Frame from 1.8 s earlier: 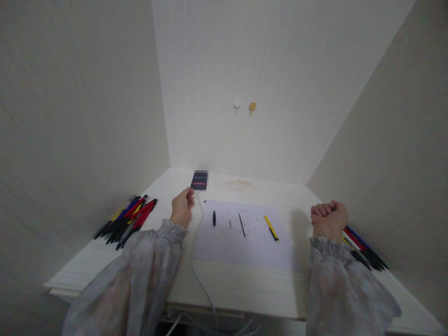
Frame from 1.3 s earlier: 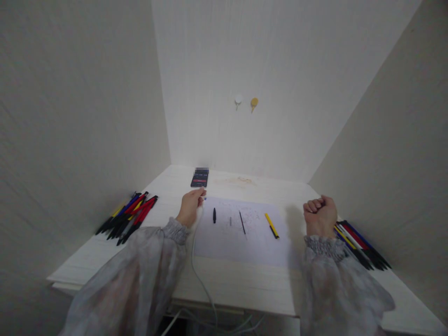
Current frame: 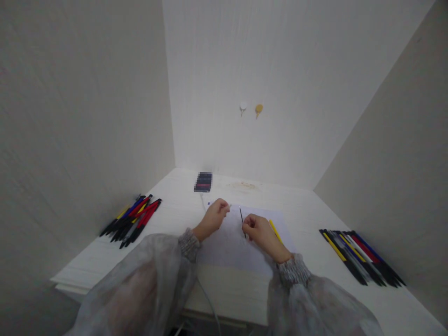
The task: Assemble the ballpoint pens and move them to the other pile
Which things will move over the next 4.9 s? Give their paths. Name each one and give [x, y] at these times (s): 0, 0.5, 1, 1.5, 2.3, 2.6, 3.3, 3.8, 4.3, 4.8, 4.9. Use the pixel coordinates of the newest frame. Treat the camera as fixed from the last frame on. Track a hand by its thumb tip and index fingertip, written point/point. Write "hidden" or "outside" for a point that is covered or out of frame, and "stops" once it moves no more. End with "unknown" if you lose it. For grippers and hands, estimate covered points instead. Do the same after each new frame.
black pen grip section: [219, 224] [219, 224] [219, 224] [219, 224] [224, 202] [226, 203] [237, 213] [241, 225] [238, 216] stops
thin black ink refill: [243, 223] [236, 225] [236, 222] [240, 219] [236, 224] [236, 224] [245, 216] [249, 223] [245, 206] [246, 209] [246, 210]
small metal spring: [230, 205] [231, 207] [232, 210] [239, 207] hidden hidden hidden hidden hidden hidden hidden
left hand: [229, 208]/[230, 208] [230, 203]/[232, 203] [234, 206]/[236, 207] [231, 207]/[228, 207] [224, 197]/[224, 203] [226, 198]/[225, 204] [235, 212]/[235, 212] [242, 232]/[245, 228] [242, 225]/[241, 219] stops
right hand: [244, 227]/[245, 230] [238, 229]/[238, 230] [237, 226]/[237, 227] [239, 222]/[240, 224] [235, 229]/[237, 231] [236, 228]/[237, 232] [247, 216]/[247, 211] [259, 208]/[255, 201] [263, 224]/[262, 227] [259, 217]/[256, 214] [261, 209]/[258, 207]

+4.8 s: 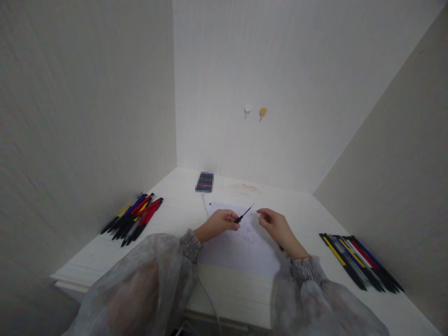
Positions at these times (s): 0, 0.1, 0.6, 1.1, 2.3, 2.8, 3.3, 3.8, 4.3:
yellow pen barrel: [281, 248] [281, 248] [281, 248] [281, 248] hidden hidden hidden [275, 234] [245, 229]
black pen grip section: [238, 219] [238, 220] [239, 223] [239, 224] hidden [229, 213] [230, 216] [226, 213] [228, 213]
thin black ink refill: [246, 211] [247, 212] [248, 216] [249, 219] hidden [237, 208] [238, 211] [232, 206] [233, 207]
left hand: [241, 229]/[240, 222] [241, 229]/[240, 223] [242, 231]/[241, 225] [240, 233]/[240, 227] [241, 221]/[244, 219] [239, 213]/[238, 217] [243, 220]/[240, 221] [238, 215]/[238, 214] [241, 217]/[241, 213]
right hand: [260, 219]/[256, 216] [262, 212]/[259, 210] [264, 211]/[260, 205] [262, 214]/[258, 214] [249, 219]/[249, 218] [250, 219]/[253, 218] [250, 216]/[249, 216] [275, 230]/[278, 233] [247, 227]/[245, 230]

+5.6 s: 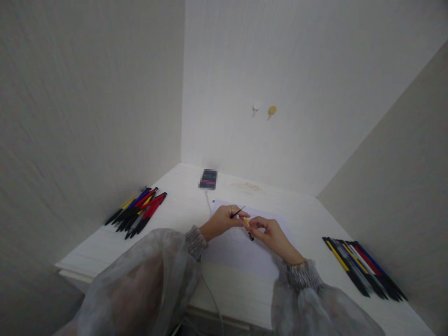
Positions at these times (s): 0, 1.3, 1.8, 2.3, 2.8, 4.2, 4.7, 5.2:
yellow pen barrel: [249, 228] [249, 222] [249, 222] [249, 221] [249, 227] [252, 217] [250, 212] [251, 213]
left hand: [248, 224]/[249, 216] [242, 227]/[241, 217] [238, 224]/[241, 216] [238, 221]/[240, 215] [241, 225]/[243, 222] [239, 218]/[240, 215] [237, 215]/[240, 213] [238, 218]/[239, 207]
right hand: [249, 229]/[247, 230] [252, 223]/[245, 221] [253, 224]/[247, 220] [251, 224]/[246, 221] [252, 220]/[247, 220] [255, 218]/[256, 213] stops

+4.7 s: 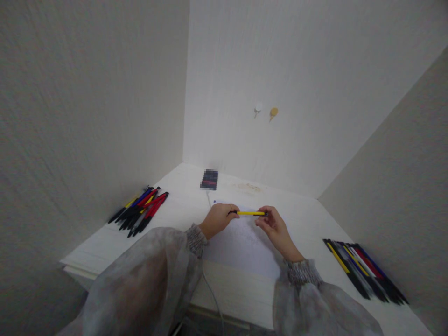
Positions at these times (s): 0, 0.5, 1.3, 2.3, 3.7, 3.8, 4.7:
yellow pen barrel: [251, 213] [252, 213] [250, 217] [248, 218] [298, 223] [299, 223] [276, 217]
black pen grip section: [233, 213] [232, 213] [232, 214] [231, 216] [279, 230] [278, 230] [253, 208]
left hand: [239, 215]/[241, 213] [239, 218]/[240, 208] [238, 220]/[240, 209] [237, 221]/[239, 211] [235, 216]/[235, 212] [234, 216]/[235, 212] [228, 216]/[228, 210]
right hand: [257, 220]/[259, 211] [259, 219]/[260, 213] [261, 215]/[260, 230] [256, 218]/[255, 222] [309, 215]/[305, 215] [310, 215]/[305, 215] [270, 211]/[266, 213]

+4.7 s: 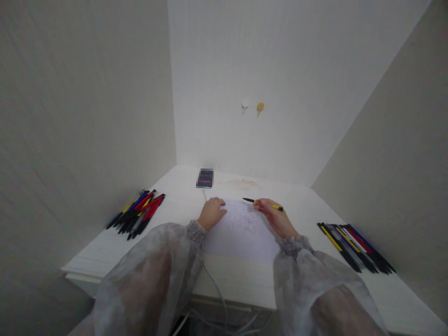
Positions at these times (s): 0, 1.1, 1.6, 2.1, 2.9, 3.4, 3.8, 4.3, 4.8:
yellow pen barrel: [270, 205] [255, 208] [265, 206] [275, 198] [279, 199] [296, 211] [311, 222] [329, 237] [329, 237]
black pen grip section: [249, 200] [238, 214] [249, 198] [258, 211] [268, 217] [310, 235] [321, 242] [336, 252] [351, 262]
right hand: [265, 201]/[261, 203] [242, 212]/[243, 214] [252, 203]/[251, 200] [267, 198]/[270, 193] [280, 194]/[271, 197] [296, 216]/[297, 218] unknown

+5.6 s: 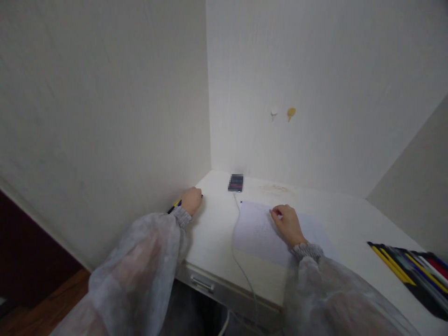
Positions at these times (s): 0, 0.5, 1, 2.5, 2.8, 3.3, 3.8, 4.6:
red ballpoint pen: hidden [207, 195] [265, 218] [263, 205] [263, 205] [264, 204] [265, 205] [297, 215]
left hand: [203, 197]/[201, 198] [205, 198]/[203, 199] [270, 215]/[269, 219] [247, 196]/[247, 195] [247, 196]/[247, 195] [248, 196]/[247, 196] [248, 195]/[247, 198] [243, 194]/[240, 199]
right hand: [271, 212]/[273, 214] [270, 212]/[271, 215] [273, 204]/[268, 211] [273, 210]/[277, 210] [274, 209]/[276, 211] [275, 209]/[279, 208] [275, 210]/[276, 208] [309, 208]/[304, 210]

